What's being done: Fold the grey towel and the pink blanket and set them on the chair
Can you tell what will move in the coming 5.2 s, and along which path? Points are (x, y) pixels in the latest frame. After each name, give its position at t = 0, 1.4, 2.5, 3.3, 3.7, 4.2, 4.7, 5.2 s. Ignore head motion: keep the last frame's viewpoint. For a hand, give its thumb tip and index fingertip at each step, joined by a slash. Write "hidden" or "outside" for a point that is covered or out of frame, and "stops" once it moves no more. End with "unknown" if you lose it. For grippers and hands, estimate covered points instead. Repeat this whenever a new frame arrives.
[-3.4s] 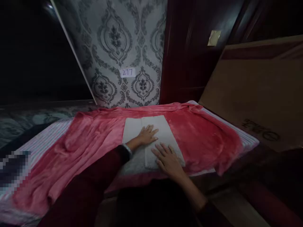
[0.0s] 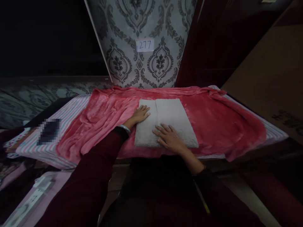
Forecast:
left hand: (149, 115)/(149, 109) (146, 140)/(146, 131) (146, 139)/(146, 131) (147, 140)/(147, 130) (161, 150)/(171, 140) (161, 145)/(166, 135) (164, 139)/(166, 135) (160, 142)/(165, 134)
right hand: (157, 140)/(151, 132) (166, 142)/(161, 135) (161, 145)/(158, 135) (186, 145)/(184, 134) (192, 142)/(194, 130) (197, 142)/(191, 134) (197, 141)/(193, 135) (195, 146)/(195, 147)

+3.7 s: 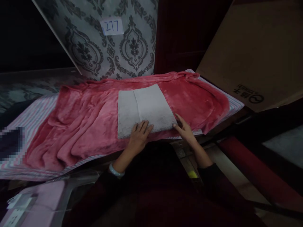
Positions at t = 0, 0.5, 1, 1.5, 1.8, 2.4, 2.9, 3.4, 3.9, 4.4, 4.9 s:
left hand: (146, 137)/(153, 126) (145, 133)/(149, 122) (146, 127)/(148, 123) (143, 131)/(148, 122) (143, 131)/(148, 123) (138, 120)/(140, 115) (136, 93)/(134, 94) (137, 90)/(136, 91) stops
right hand: (172, 124)/(174, 114) (176, 124)/(170, 118) (175, 123)/(172, 118) (174, 127)/(175, 129) (170, 130)/(171, 129) (166, 126)/(168, 128) (165, 127)/(167, 130) (165, 125)/(168, 129) (165, 125)/(167, 129) (164, 126)/(167, 128) (167, 127)/(168, 130)

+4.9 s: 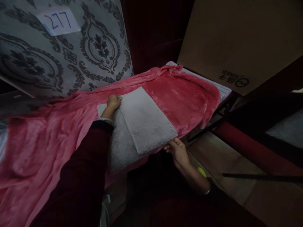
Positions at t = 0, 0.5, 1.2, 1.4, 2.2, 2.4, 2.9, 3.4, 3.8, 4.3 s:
right hand: (167, 140)/(168, 141) (169, 139)/(170, 141) (171, 132)/(172, 133) (171, 132)/(172, 133) (172, 134)/(174, 133) (176, 131)/(173, 125) (149, 133)/(145, 122) stops

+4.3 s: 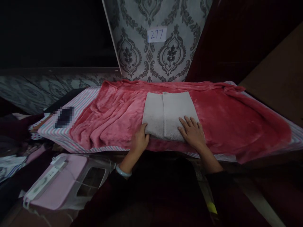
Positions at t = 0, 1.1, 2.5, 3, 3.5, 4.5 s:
left hand: (144, 135)/(146, 123) (144, 117)/(141, 114) (146, 111)/(144, 110) (146, 111)/(144, 111) (146, 110)/(144, 111) (147, 100)/(145, 101)
right hand: (179, 127)/(179, 119) (199, 123)/(199, 123) (192, 115)/(196, 119) (194, 116)/(196, 119) (194, 116)/(196, 119) (189, 103)/(190, 106)

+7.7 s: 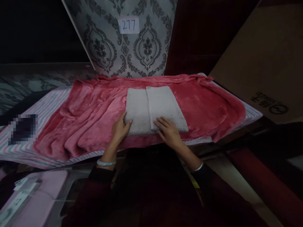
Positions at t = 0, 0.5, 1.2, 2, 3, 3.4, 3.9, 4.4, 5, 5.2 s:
left hand: (130, 120)/(125, 113) (130, 120)/(125, 113) (130, 120)/(124, 113) (130, 123)/(126, 115) (159, 106)/(156, 97) (155, 97)/(150, 91) (156, 96)/(151, 92) (156, 109)/(158, 101) (126, 124)/(125, 119) (130, 134)/(127, 121)
right hand: (158, 130)/(153, 123) (156, 131)/(152, 126) (174, 119)/(174, 114) (172, 117)/(173, 110) (153, 128)/(149, 119) (154, 129)/(149, 119) (154, 128)/(150, 119) (156, 129)/(151, 121) (185, 124)/(183, 119) (182, 124)/(182, 117)

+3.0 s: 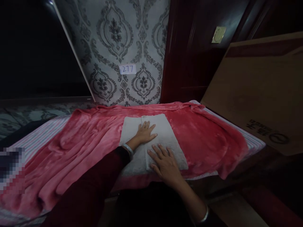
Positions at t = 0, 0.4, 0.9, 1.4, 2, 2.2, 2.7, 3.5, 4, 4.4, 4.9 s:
left hand: (157, 136)/(154, 126) (153, 126)/(148, 120) (153, 126)/(149, 120) (154, 139)/(156, 131) (120, 161)/(120, 152) (124, 173)/(123, 155) (120, 174)/(123, 159) (117, 176)/(125, 164) (118, 177)/(124, 166) (119, 177)/(123, 162) (117, 176)/(121, 161)
right hand: (151, 164)/(147, 152) (152, 165)/(147, 152) (152, 164)/(148, 152) (155, 166)/(149, 155) (187, 159)/(184, 151) (183, 159)/(182, 150) (183, 167)/(181, 153) (186, 168)/(180, 158) (164, 172)/(158, 156) (166, 170)/(157, 156) (166, 168)/(157, 157)

